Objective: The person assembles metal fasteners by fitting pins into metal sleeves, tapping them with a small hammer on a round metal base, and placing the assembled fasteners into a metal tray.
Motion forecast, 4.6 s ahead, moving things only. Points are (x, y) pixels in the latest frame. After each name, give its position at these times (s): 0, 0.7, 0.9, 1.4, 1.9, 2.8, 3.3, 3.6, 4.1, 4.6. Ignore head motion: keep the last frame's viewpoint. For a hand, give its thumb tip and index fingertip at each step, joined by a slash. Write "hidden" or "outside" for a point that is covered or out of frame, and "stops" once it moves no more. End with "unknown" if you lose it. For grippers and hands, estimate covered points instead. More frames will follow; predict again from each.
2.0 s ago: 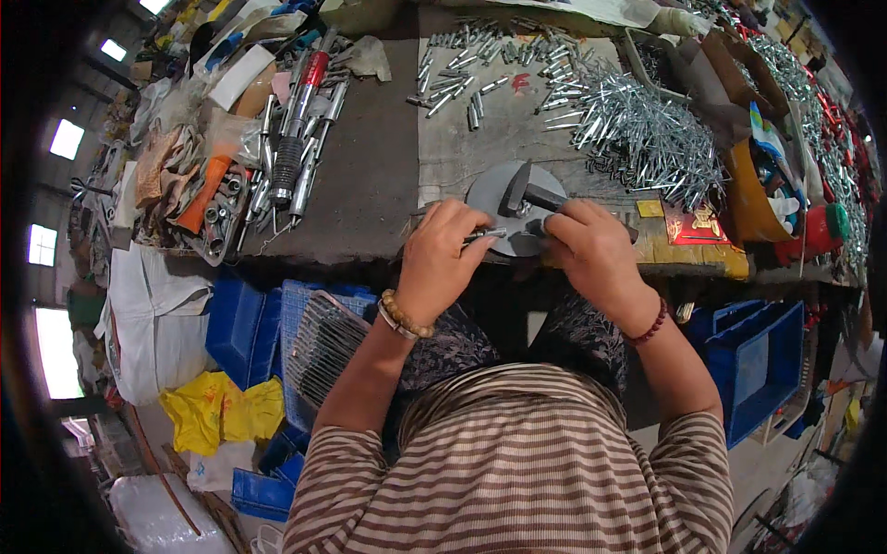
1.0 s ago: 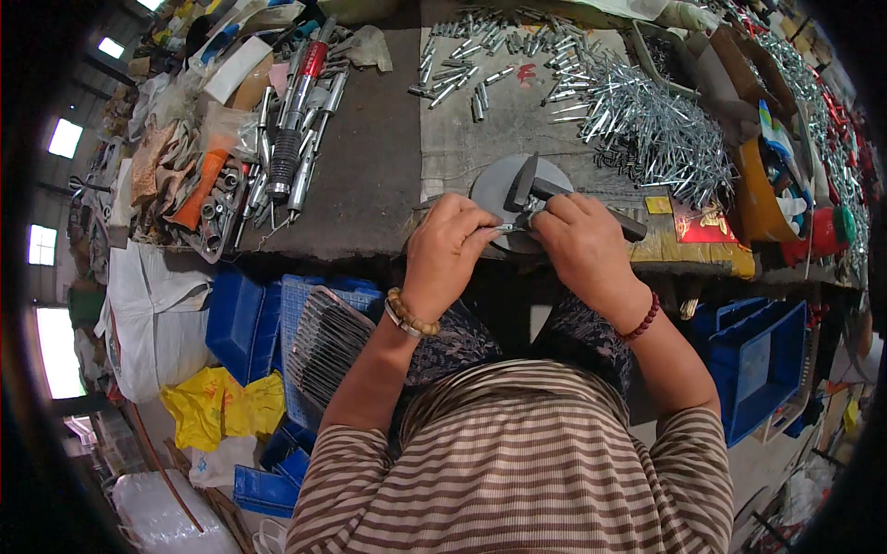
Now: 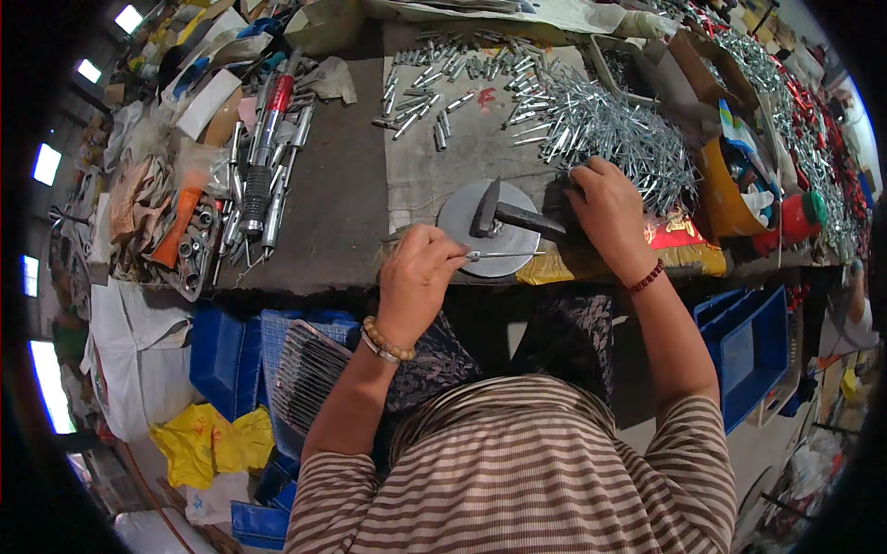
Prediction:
small hammer: (518, 216) (518, 216) (518, 216) (518, 216) (518, 216) (518, 216) (521, 225) (513, 240) (517, 222) (525, 226)
left hand: (456, 257)/(457, 250) (463, 259)/(460, 250) (461, 259)/(459, 250) (457, 257)/(456, 251) (461, 259)/(458, 251) (461, 256)/(462, 249) (462, 254)/(461, 250) (457, 254)/(459, 246) (463, 259)/(465, 245) (450, 272)/(431, 235)
right hand: (576, 192)/(577, 183) (518, 236)/(521, 222) (494, 253)/(495, 241) (502, 251)/(490, 243) (497, 246)/(490, 238) (503, 253)/(493, 239) (554, 256)/(547, 243) (549, 270)/(532, 261) (530, 283)/(534, 274) (493, 324)/(500, 317)

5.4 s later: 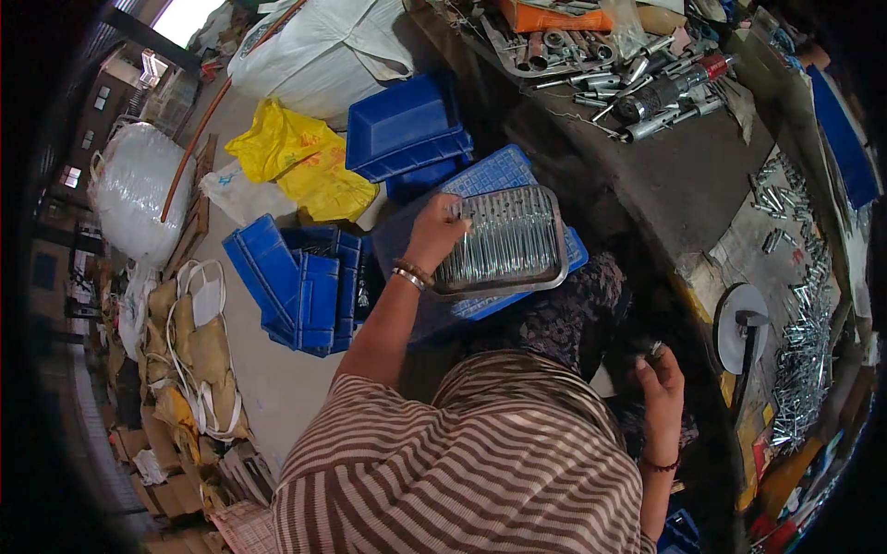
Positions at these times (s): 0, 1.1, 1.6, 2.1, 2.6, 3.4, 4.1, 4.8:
left hand: (469, 226)/(457, 205) (422, 185)/(417, 170) (619, 330)/(625, 335) (627, 335)/(631, 337) (720, 208)/(724, 171) (694, 221)/(697, 177) (690, 222)/(698, 177) (401, 226)/(401, 222)
right hand: (639, 363)/(640, 345) (609, 371)/(612, 359) (595, 364)/(603, 352) (616, 371)/(616, 365) (710, 431)/(731, 424) (793, 329)/(813, 312) (791, 356)/(803, 345) (578, 252)/(586, 235)

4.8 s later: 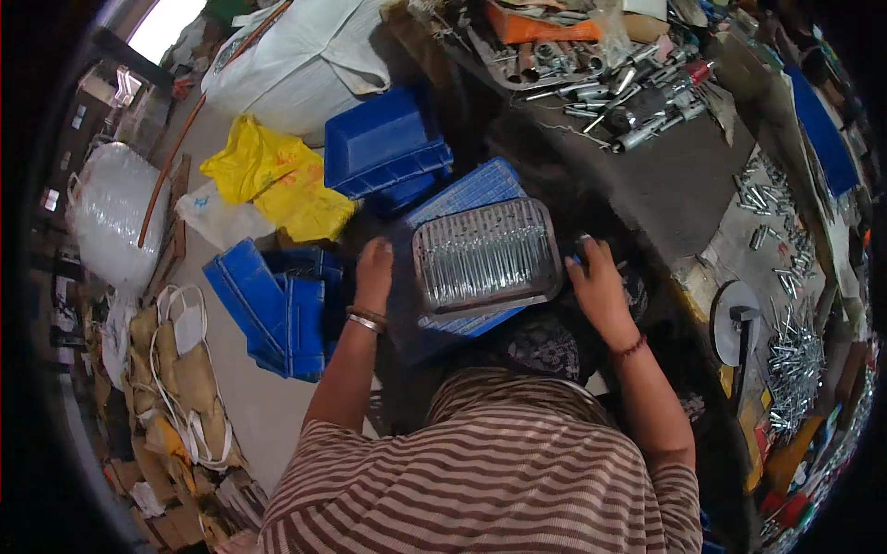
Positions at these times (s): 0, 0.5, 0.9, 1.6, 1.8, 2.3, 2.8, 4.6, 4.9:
metal tray filled with fasteners: (486, 258) (485, 259) (480, 258) (691, 300) (769, 302) (841, 260) (830, 260) (837, 240) (839, 237)
left hand: (387, 245)/(386, 240) (412, 234)/(419, 244) (399, 240)/(407, 240) (548, 196)/(574, 195) (678, 186)/(694, 193) (818, 186)/(820, 198) (820, 214)/(821, 222) (815, 212)/(811, 222) (819, 211)/(813, 217)
right hand: (570, 263)/(577, 245) (556, 237)/(545, 236) (558, 234)/(549, 235) (744, 268)/(730, 270) (804, 288)/(794, 286) (865, 270)/(858, 273) (847, 257)/(843, 264) (806, 378)/(814, 374) (730, 420)/(756, 415)

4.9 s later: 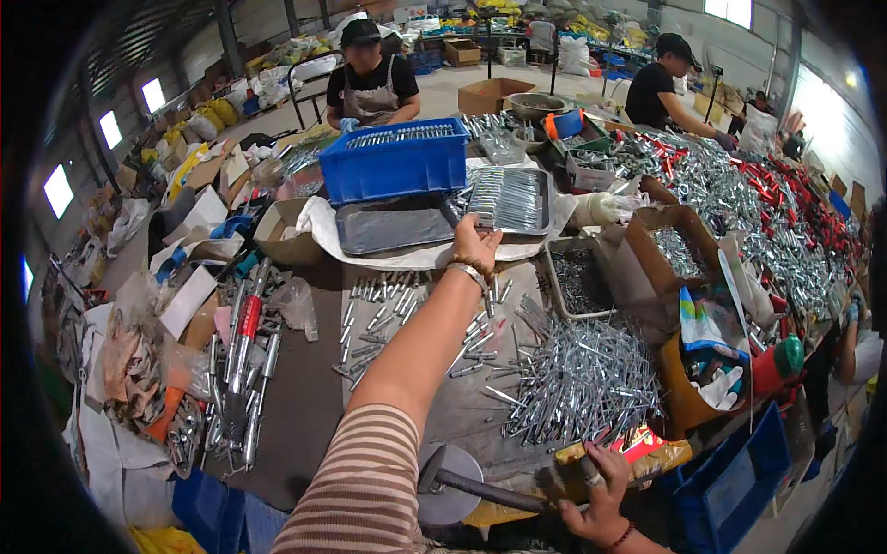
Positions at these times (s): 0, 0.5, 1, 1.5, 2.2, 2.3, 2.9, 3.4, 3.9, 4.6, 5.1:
empty metal tray: (396, 226) (407, 217) (461, 222) (312, 454) (309, 553) (315, 552) outside stops
metal sleeve: hidden hidden hidden hidden hidden hidden hidden hidden (346, 452) (420, 495) (422, 490)
left hand: (470, 212)/(477, 219) (490, 199)/(490, 198) (480, 221)/(487, 221) (274, 437)/(287, 421) (286, 547)/(281, 547) (288, 545)/(279, 543) (243, 517)/(231, 510) (407, 378)/(392, 356) (347, 455)/(342, 434) (427, 501)/(415, 492) (419, 495)/(416, 485)
right hand: (554, 503)/(582, 464) (546, 505)/(573, 463) (564, 489)/(586, 461) (561, 463)/(577, 437) (592, 433)/(612, 408) (597, 432)/(615, 406) (570, 464)/(585, 438) (557, 473)/(576, 451) (538, 452)/(540, 440) (529, 373)/(525, 351) (488, 500)/(488, 490)

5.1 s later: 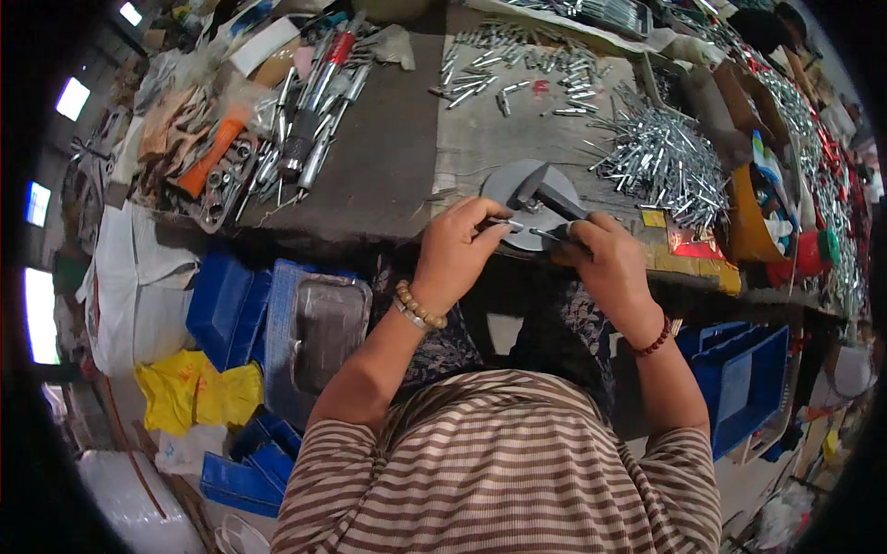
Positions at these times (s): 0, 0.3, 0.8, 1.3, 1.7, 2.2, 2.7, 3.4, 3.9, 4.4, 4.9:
small hammer: (552, 199) (552, 199) (552, 199) (552, 199) (552, 199) (552, 199) (552, 199) (552, 199) (552, 199) (558, 203) (570, 219)
left hand: (503, 228)/(501, 216) (505, 232)/(504, 220) (501, 235)/(500, 222) (506, 236)/(502, 225) (501, 238)/(497, 227) (507, 234)/(503, 224) (507, 236)/(504, 224) (514, 221)/(517, 218) (524, 227)/(519, 222) (511, 232)/(507, 223) (504, 234)/(501, 222)
right hand: (571, 249)/(576, 234) (566, 248)/(566, 236) (561, 243)/(564, 236) (552, 241)/(556, 232) (621, 194)/(627, 186) (608, 191)/(613, 179) (543, 240)/(544, 223) (550, 222)/(544, 207) (594, 218)/(593, 197) (579, 238)/(582, 213) (597, 265)/(596, 241)

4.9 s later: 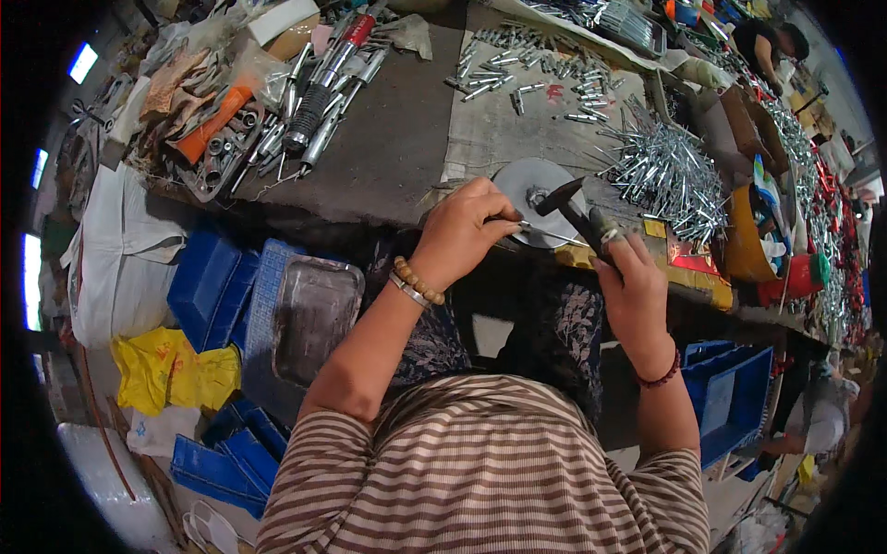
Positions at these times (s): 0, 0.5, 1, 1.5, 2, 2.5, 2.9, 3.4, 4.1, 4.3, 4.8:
small hammer: (578, 219) (603, 217) (571, 241) (432, 296) (383, 288) (339, 296) (344, 287) (347, 283) (324, 290) stops
empty metal tray: (317, 319) (317, 319) (317, 319) (319, 316) (318, 324) (332, 341) (330, 339) (328, 339) stops
metal sleeve: (520, 223) (518, 220) (488, 220) stops
thin metal pin: (557, 237) (560, 233) (559, 224) (559, 216) stops
left hand: (508, 229)/(507, 217) (522, 225)/(518, 214) (492, 239)/(482, 215) (356, 378)/(343, 361) (342, 391)/(332, 369) (338, 404)/(336, 383) (342, 405)/(338, 382) (343, 403)/(339, 381) (345, 398)/(343, 382) (345, 399)/(346, 386) (356, 396)/(350, 379)
right hand: (600, 268)/(601, 243) (604, 268)/(615, 243) (573, 287)/(581, 248) (448, 328)/(442, 299) (401, 308)/(384, 281) (369, 306)/(354, 297) (383, 304)/(364, 296) (382, 297)/(370, 288) (364, 302)/(341, 295) (363, 304)/(343, 298) (349, 312)/(331, 295)

